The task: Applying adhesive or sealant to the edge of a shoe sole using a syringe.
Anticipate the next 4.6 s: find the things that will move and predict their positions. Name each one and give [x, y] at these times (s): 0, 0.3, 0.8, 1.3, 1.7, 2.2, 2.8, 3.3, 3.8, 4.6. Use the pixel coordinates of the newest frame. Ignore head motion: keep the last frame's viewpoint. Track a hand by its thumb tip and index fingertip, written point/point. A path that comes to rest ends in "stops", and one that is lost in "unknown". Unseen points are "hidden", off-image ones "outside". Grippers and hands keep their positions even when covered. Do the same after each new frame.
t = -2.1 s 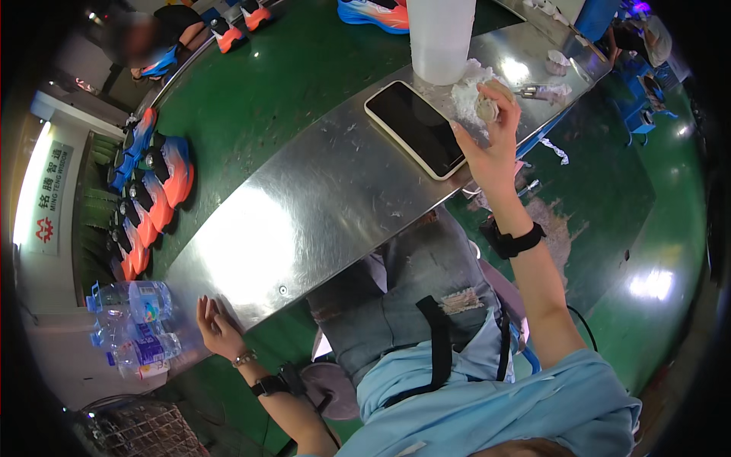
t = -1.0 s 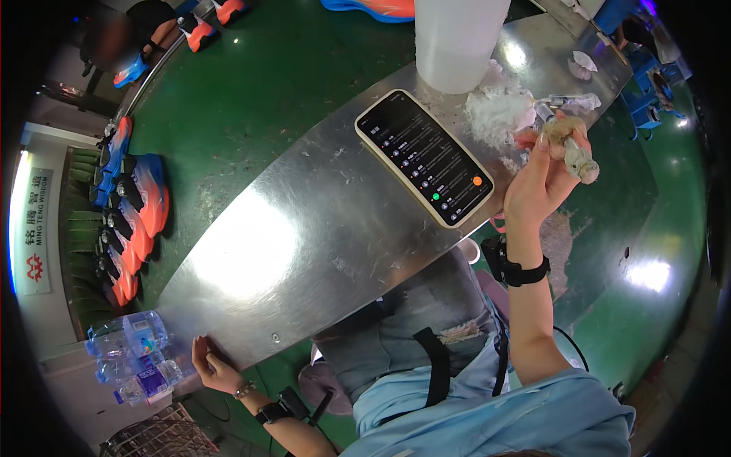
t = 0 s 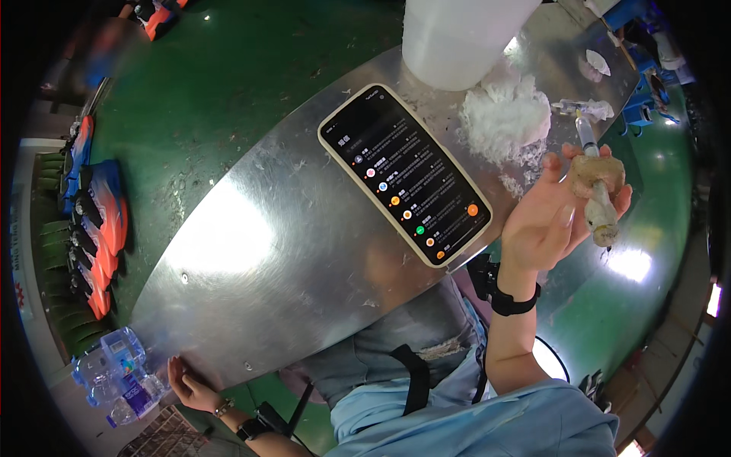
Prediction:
syringe with padded grip: [594, 174] [594, 167] [588, 161] [566, 155] [557, 147] [566, 153] [559, 159] [567, 215] [593, 290] outside
coral and blue sneaker: outside outside outside outside outside outside [196, 306] [210, 260] hidden [231, 377]
left hand: [184, 376]/[168, 362] [180, 376]/[168, 362] [153, 318]/[155, 292] outside outside [222, 33]/outside [156, 201]/[152, 193] [158, 207]/[156, 192] [87, 373]/[50, 286] outside/[120, 430]
right hand: [569, 204]/[633, 189] [563, 189]/[636, 171] [570, 197]/[637, 172] [553, 234]/[599, 158] [567, 252]/[590, 149] [543, 212]/[590, 155] [546, 181]/[581, 152] [582, 262]/[590, 201] [662, 366]/[642, 284] unknown

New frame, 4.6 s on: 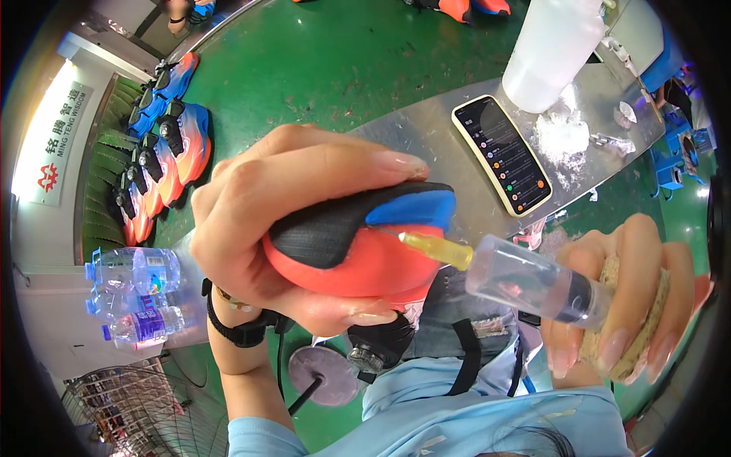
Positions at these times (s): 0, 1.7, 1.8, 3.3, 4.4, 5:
syringe with padded grip: [548, 290] [466, 268] [467, 269] [477, 302] [527, 287] [517, 287]
coral and blue sneaker: [363, 251] [293, 217] [291, 218] [368, 260] [446, 197] [447, 180]
left hand: [384, 353]/[359, 155] [186, 135]/[217, 114] [189, 138]/[220, 118] [384, 344]/[404, 302] [454, 186]/[455, 170] [458, 178]/[466, 175]
right hand: [690, 255]/[640, 355] [551, 259]/[484, 298] [551, 259]/[484, 298] [532, 330]/[489, 330] [573, 381]/[536, 356] [563, 361]/[505, 341]

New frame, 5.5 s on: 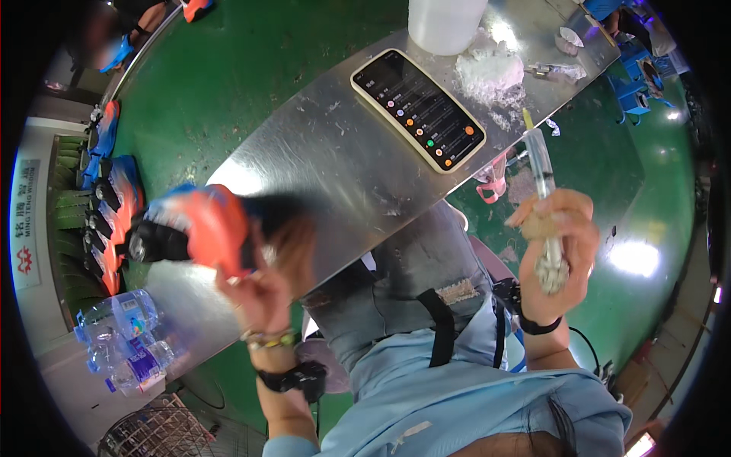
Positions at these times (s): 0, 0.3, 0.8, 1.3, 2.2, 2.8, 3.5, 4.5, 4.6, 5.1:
syringe with padded grip: [546, 200] [545, 135] [532, 141] [561, 169] [551, 128] [480, 323] [454, 247] [365, 237] [369, 240] [387, 240]
coral and blue sneaker: [194, 228] [150, 285] [139, 297] stops
coral and blue sneaker: hidden hidden outside outside [204, 193] [208, 306] [206, 255] [184, 191] [190, 194] [231, 210]
left hand: [211, 271]/[233, 224] [164, 336]/[169, 315] [196, 245]/[196, 227] outside [148, 159]/[123, 140] [249, 327]/[123, 244] [261, 363]/[145, 162] [105, 199]/[92, 151] [103, 192]/[93, 153] [119, 152]/[112, 147]
right hand: [593, 269]/[548, 218] [575, 160]/[549, 126] [559, 170]/[531, 142] [595, 209]/[575, 197] [574, 157]/[553, 137] unknown

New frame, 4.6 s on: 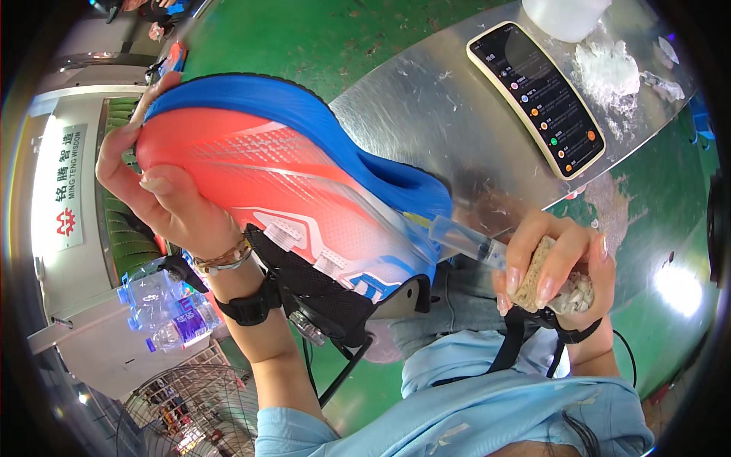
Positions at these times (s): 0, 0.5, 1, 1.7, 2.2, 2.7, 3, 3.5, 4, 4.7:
syringe with padded grip: [497, 255] [509, 253] [471, 221] [488, 304] [549, 345] [577, 307] [561, 296] [551, 281] [648, 197] [652, 164]
coral and blue sneaker: [295, 200] [311, 186] [303, 199] [371, 250] [392, 233] [410, 196] [401, 157] [393, 147] [173, 144] [179, 142]
left hand: [142, 174]/[132, 119] [173, 112]/[166, 106] [219, 243]/[212, 233] [396, 343]/[401, 302] [458, 300]/[474, 212] [490, 218]/[492, 138] [477, 156]/[488, 134] [468, 137]/[487, 129] [174, 170]/[184, 159] outside
right hand: [615, 225]/[547, 301] [603, 232]/[530, 287] [538, 207]/[472, 242] [572, 273]/[495, 317] [644, 401]/[563, 429] [653, 399]/[584, 398] [617, 410]/[550, 387] [603, 390]/[545, 358] [684, 254]/[653, 211] [681, 220]/[656, 203]

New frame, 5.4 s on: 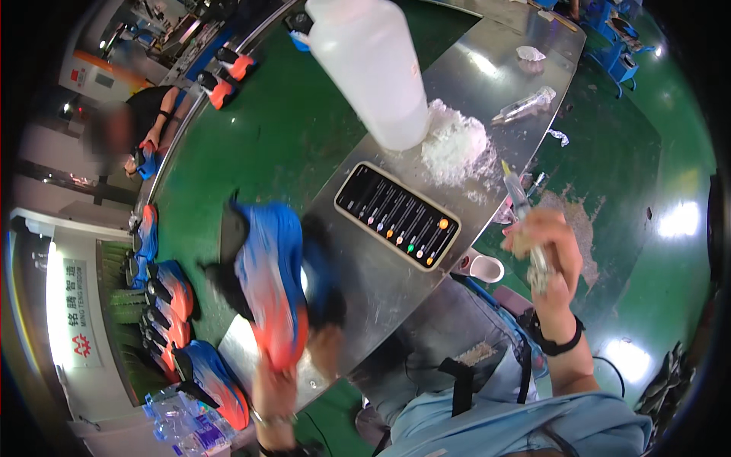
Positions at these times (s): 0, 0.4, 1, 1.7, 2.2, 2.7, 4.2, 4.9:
syringe with padded grip: [525, 223] [490, 216] [386, 416] [396, 391] [366, 372] [388, 376] [361, 386] [423, 407]
coral and blue sneaker: [265, 280] [293, 395] [254, 416] [260, 385] [250, 366] [275, 349] [320, 380] [320, 379]
left hand: [259, 351]/[269, 331] [271, 432]/[274, 415] [266, 420]/[220, 349] [274, 439]/[218, 333] [207, 378]/[186, 302] [163, 333]/[174, 302] [357, 426]/[358, 402] [368, 389]/[388, 325]
right hand: [558, 276]/[527, 232] [501, 205]/[487, 185] outside [486, 435]/outside [466, 359]/[395, 416] [459, 352]/[408, 398] [398, 374]/[367, 384] [486, 439]/[447, 450]

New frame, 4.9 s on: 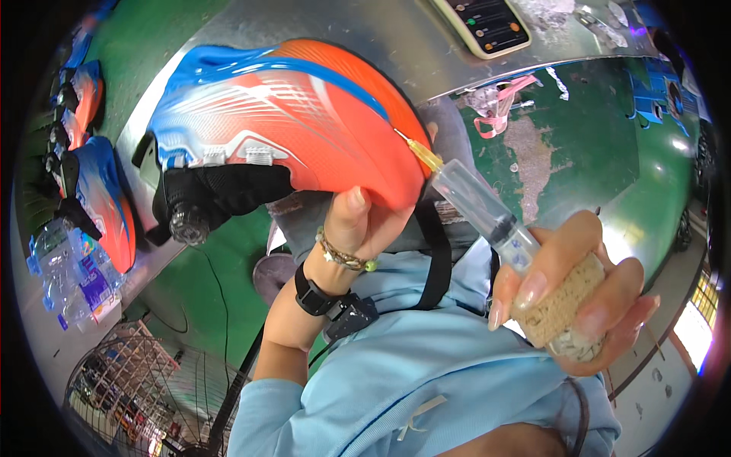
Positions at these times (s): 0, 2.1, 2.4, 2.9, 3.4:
syringe with padded grip: [508, 238] [600, 59] [576, 57] [588, 57] [593, 50]
coral and blue sneaker: [286, 131] [81, 81] stops
coral and blue sneaker: hidden hidden hidden outside [224, 151]
left hand: [356, 195]/[391, 112] [154, 12]/[171, 10] outside outside [205, 298]/[220, 277]
right hand: [657, 298]/[581, 330] [618, 110]/[593, 80] [590, 92]/[570, 71] [624, 113]/[591, 79] [621, 73]/[589, 43]

